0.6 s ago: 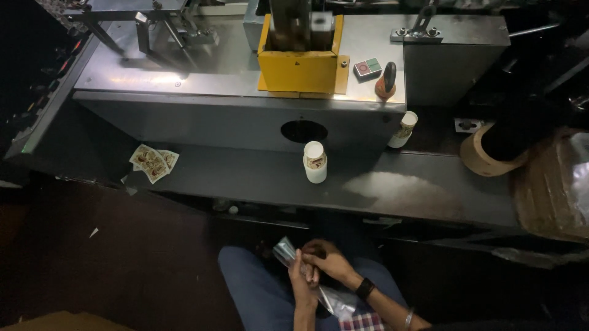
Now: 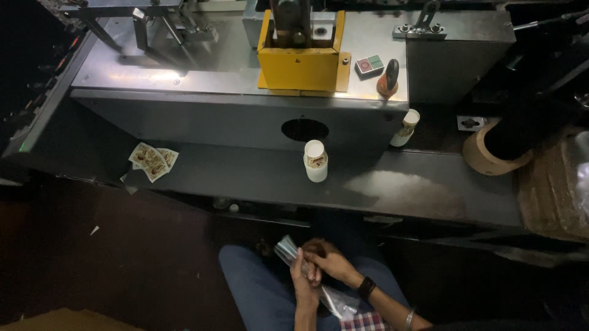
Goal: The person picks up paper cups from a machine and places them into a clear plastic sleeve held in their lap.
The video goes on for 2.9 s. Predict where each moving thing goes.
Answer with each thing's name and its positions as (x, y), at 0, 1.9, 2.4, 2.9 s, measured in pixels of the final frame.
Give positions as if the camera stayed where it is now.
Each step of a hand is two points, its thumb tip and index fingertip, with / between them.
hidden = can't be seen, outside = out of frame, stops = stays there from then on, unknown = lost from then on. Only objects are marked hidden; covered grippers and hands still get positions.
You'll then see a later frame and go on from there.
left hand: (298, 249)/(308, 254) (296, 245)/(305, 243) (299, 243)/(309, 241) (300, 239)/(311, 238)
right hand: (308, 252)/(308, 244) (390, 300)/(404, 310) (359, 269)/(351, 277) outside

